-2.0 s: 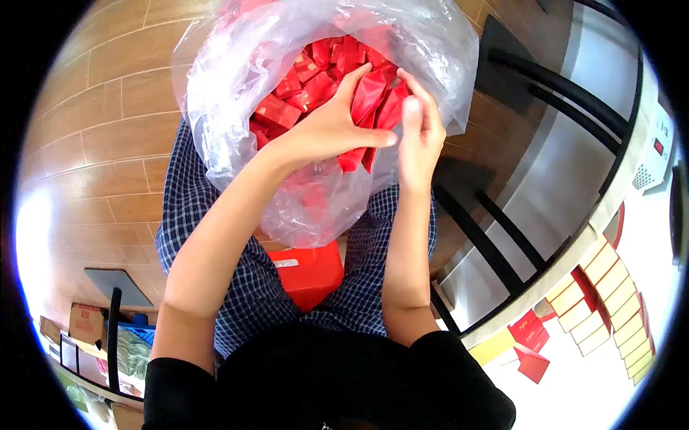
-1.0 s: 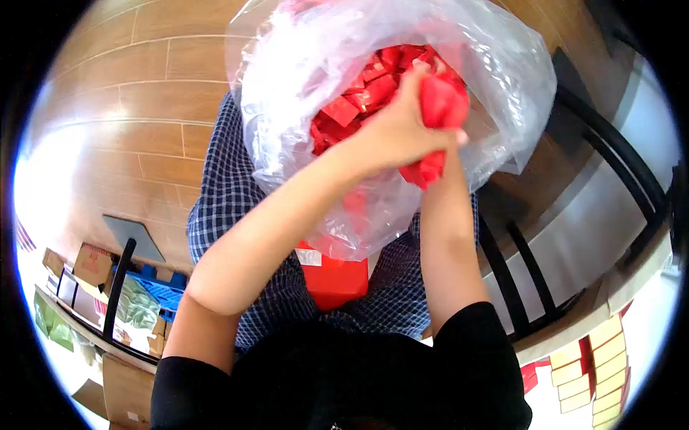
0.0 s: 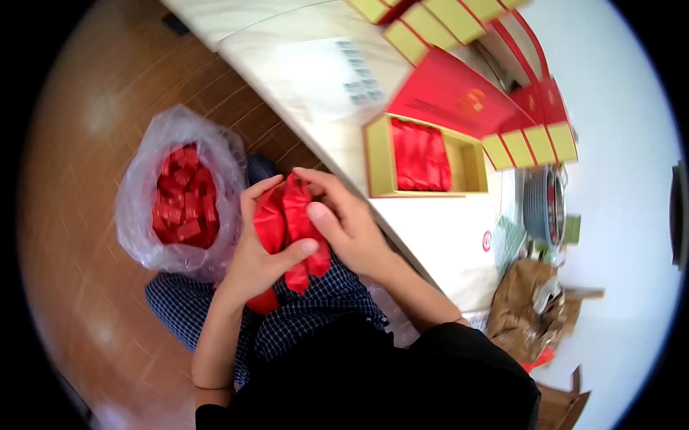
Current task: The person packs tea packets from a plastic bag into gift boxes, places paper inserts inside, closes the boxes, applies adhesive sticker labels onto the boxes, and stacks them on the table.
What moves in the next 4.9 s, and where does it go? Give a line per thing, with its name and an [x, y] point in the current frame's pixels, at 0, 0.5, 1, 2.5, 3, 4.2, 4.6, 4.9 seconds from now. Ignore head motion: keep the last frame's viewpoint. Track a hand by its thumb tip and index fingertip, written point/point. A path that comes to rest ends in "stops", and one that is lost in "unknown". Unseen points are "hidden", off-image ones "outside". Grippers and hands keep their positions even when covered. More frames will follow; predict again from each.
bunch of red tea packets: [292, 228] [504, 162] [467, 166] [444, 168] [433, 163] hidden hidden hidden
left hand: [314, 239]/[277, 174] [524, 173]/[506, 122] [486, 151]/[464, 130] [455, 138]/[451, 119] [408, 172]/[373, 132] [123, 194]/[130, 189] [127, 200]/[135, 194] [133, 200]/[141, 200]
right hand: [309, 208]/[303, 174] [533, 151]/[519, 128] [490, 146]/[478, 129] [477, 150]/[478, 153] [438, 145]/[449, 133] [183, 206]/[208, 186] [206, 190]/[223, 179] [189, 185]/[196, 174]

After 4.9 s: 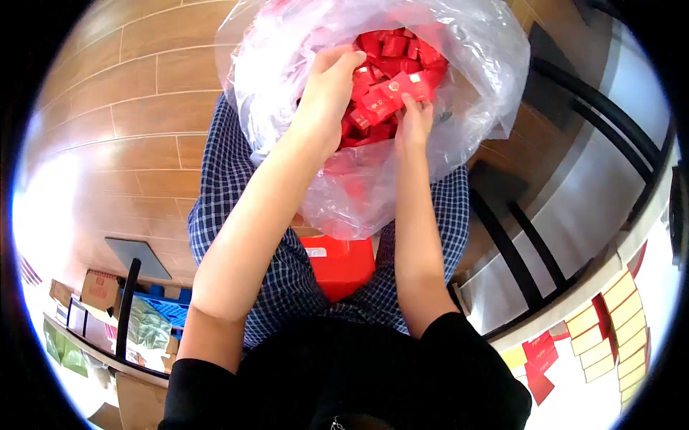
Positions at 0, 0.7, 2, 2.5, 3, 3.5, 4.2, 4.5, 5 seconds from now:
bunch of red tea packets: [398, 94] [432, 101] [431, 110] [436, 118] [438, 127] [426, 108] [405, 90] [418, 97] [397, 78]
left hand: [358, 51]/[354, 50] [385, 52]/[374, 38] [443, 143]/[435, 69] [430, 149]/[437, 83] [432, 158]/[444, 85] [433, 134]/[412, 68] [429, 97]/[390, 57] [439, 108]/[401, 61] [419, 78]/[379, 50]
right hand: [403, 94]/[417, 88] [470, 146]/[468, 124] [462, 112]/[475, 91] [454, 104]/[463, 93] [454, 107]/[462, 98] [469, 110]/[468, 102] [342, 80]/[349, 72] [354, 94]/[361, 86] [321, 81]/[322, 70]

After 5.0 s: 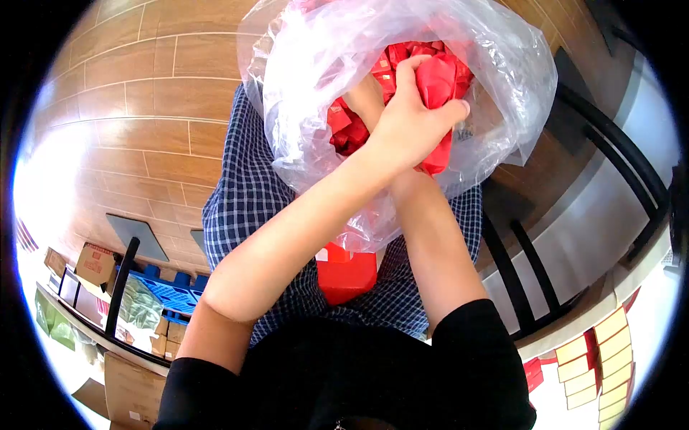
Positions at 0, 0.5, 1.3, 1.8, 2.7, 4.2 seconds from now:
bunch of red tea packets: [437, 99] [438, 127] [458, 120] [457, 113] [423, 336] [489, 380]
left hand: [462, 106]/[421, 65] [455, 102]/[415, 77] [490, 132]/[435, 76] [494, 123]/[439, 78] [434, 356]/[446, 299] [499, 386]/[508, 375]
right hand: [349, 83]/[350, 72] [444, 164]/[453, 161] [438, 125]/[448, 119] [355, 109]/[362, 104] [479, 354]/[477, 320] [501, 386]/[499, 375]

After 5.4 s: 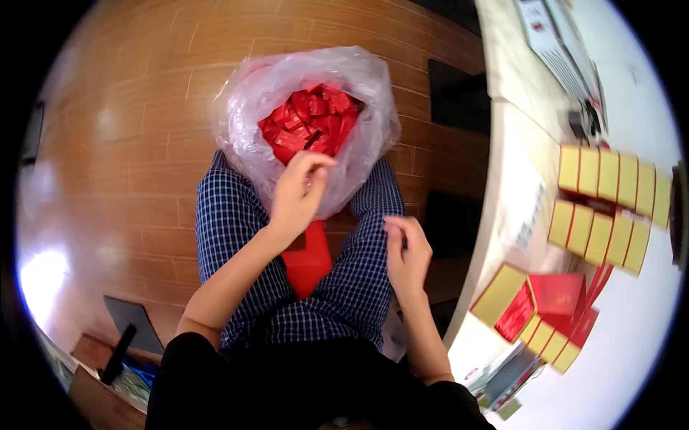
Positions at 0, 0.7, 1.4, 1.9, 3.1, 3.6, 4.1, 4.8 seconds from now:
red tea packet: hidden hidden hidden [349, 119] [467, 353] [547, 365] [536, 329] [523, 335]
left hand: [324, 169]/[330, 163] [296, 72]/[297, 68] [294, 66]/[294, 65] [294, 67]/[303, 67] [456, 358]/[498, 319] [532, 359]/[562, 345] [523, 325]/[523, 323] [528, 320]/[531, 318]
right hand: [392, 227]/[389, 219] [285, 111]/[294, 106] [287, 112]/[295, 106] [361, 114]/[373, 109] [496, 354]/[497, 349] [553, 365]/[568, 369] [546, 324]/[557, 321] [535, 324]/[537, 321]

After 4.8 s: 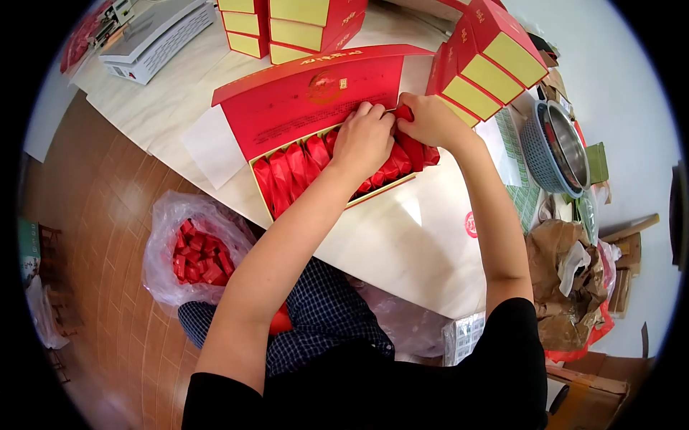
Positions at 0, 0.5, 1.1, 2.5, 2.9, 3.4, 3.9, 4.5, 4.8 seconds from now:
red tea packet: [417, 142] [389, 152] [391, 163] hidden hidden hidden hidden hidden hidden
red and gold gift box: [326, 153] [326, 153] [326, 153] [326, 153] [326, 153] [326, 153] [326, 153] [330, 184] [334, 175]
translucent paper insert with red logo: [472, 224] [472, 224] [472, 224] [393, 176] [329, 186] [331, 182] [330, 186] hidden hidden
left hand: [385, 132]/[385, 126] [375, 110]/[377, 100] [383, 179]/[385, 137] [230, 222]/[242, 214] [223, 235]/[233, 227] [233, 218]/[240, 207] [189, 133]/[209, 107] [336, 229]/[323, 172] [320, 226]/[322, 171]
right hand: [400, 119]/[406, 111] [383, 106]/[404, 96] [390, 121]/[395, 125] [378, 227]/[358, 195] [295, 238]/[277, 207] [297, 246]/[280, 217] [469, 129]/[467, 105] [375, 179]/[371, 141] [374, 176]/[367, 142]

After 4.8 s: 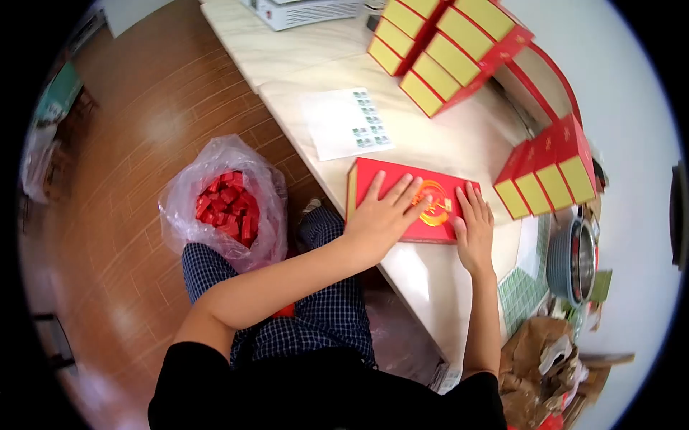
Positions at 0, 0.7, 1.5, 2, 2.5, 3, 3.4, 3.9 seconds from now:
red and gold gift box: [415, 202] [413, 203] [413, 203] [413, 203] [413, 203] [416, 210] [418, 235] [418, 239]
white and green sticker label: hidden hidden hidden hidden [384, 109] [403, 175] [378, 199] [368, 197]
left hand: [397, 236]/[427, 195] [367, 139]/[357, 115] [358, 136]/[359, 130] [362, 140]/[359, 126] [367, 131]/[343, 100] [373, 176]/[375, 164] [347, 181]/[369, 188] [347, 181]/[370, 186]
right hand: [455, 217]/[461, 190] [383, 124]/[381, 116] [379, 129]/[380, 129] [373, 132]/[372, 127] [391, 110]/[393, 106] [419, 169]/[420, 157] [389, 197]/[392, 176] [378, 198]/[381, 169]

